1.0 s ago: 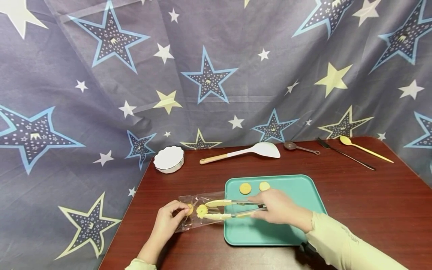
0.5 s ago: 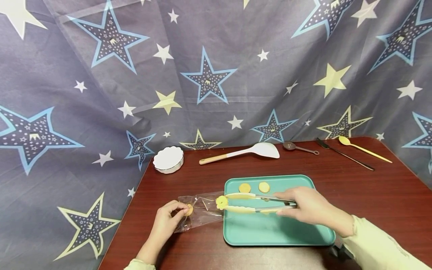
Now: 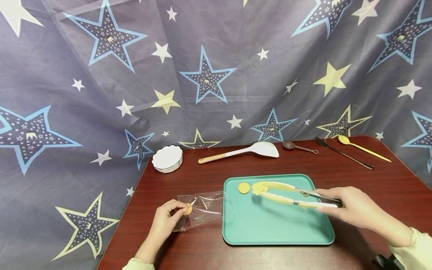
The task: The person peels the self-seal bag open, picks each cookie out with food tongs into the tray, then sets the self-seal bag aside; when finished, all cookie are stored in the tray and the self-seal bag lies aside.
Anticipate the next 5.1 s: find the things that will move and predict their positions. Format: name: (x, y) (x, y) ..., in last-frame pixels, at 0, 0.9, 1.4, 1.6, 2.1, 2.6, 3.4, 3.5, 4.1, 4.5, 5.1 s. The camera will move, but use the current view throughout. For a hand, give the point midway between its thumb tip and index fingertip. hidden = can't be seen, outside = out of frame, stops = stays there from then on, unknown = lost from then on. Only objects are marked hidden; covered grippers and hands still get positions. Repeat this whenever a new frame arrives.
yellow-tipped metal food tongs: (305, 197) (331, 199) (310, 200) (296, 202) (268, 204) (254, 206) (232, 207) (230, 207) (224, 207) (222, 208) (229, 207)
flower-shaped yellow cookie: (258, 188) (284, 186) stops
right hand: (309, 199) (332, 200) (311, 201) (298, 203) (270, 204) (254, 205) (231, 205) (229, 205) (223, 207) (221, 207) (228, 206)

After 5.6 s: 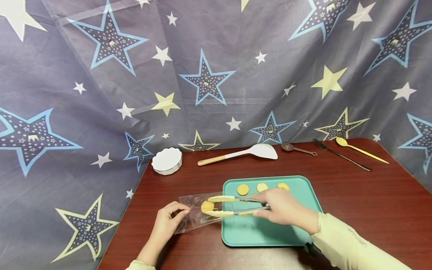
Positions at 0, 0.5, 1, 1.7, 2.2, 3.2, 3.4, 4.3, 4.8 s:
yellow-tipped metal food tongs: (243, 205) (270, 201) (293, 203) (288, 207) (281, 210) (304, 198) (307, 198) (313, 194) (318, 193)
clear plastic self-seal bag: (199, 211) (199, 211) (199, 211) (199, 211) (199, 210) (195, 210) (194, 210) (192, 217) (191, 211)
round yellow cookie: (207, 206) (230, 198) (250, 201) (250, 203) (244, 206) stops
left hand: (186, 210) (184, 210) (184, 209) (184, 209) (184, 209) (178, 209) (180, 210) (185, 218) (187, 215)
right hand: (247, 205) (274, 201) (294, 203) (289, 207) (283, 209) (305, 199) (309, 198) (316, 197) (319, 195)

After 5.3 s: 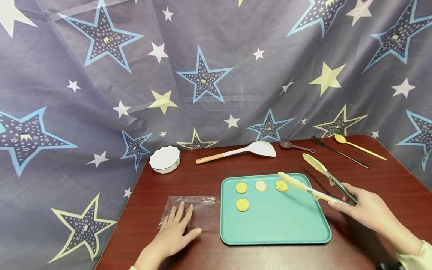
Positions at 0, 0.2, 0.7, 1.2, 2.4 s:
yellow-tipped metal food tongs: (327, 188) (333, 187) (343, 190) (355, 198) (361, 210)
left hand: (193, 216) (192, 214) (191, 210) (192, 209) (189, 207)
right hand: (327, 195) (333, 199) (342, 200) (357, 209) (362, 227)

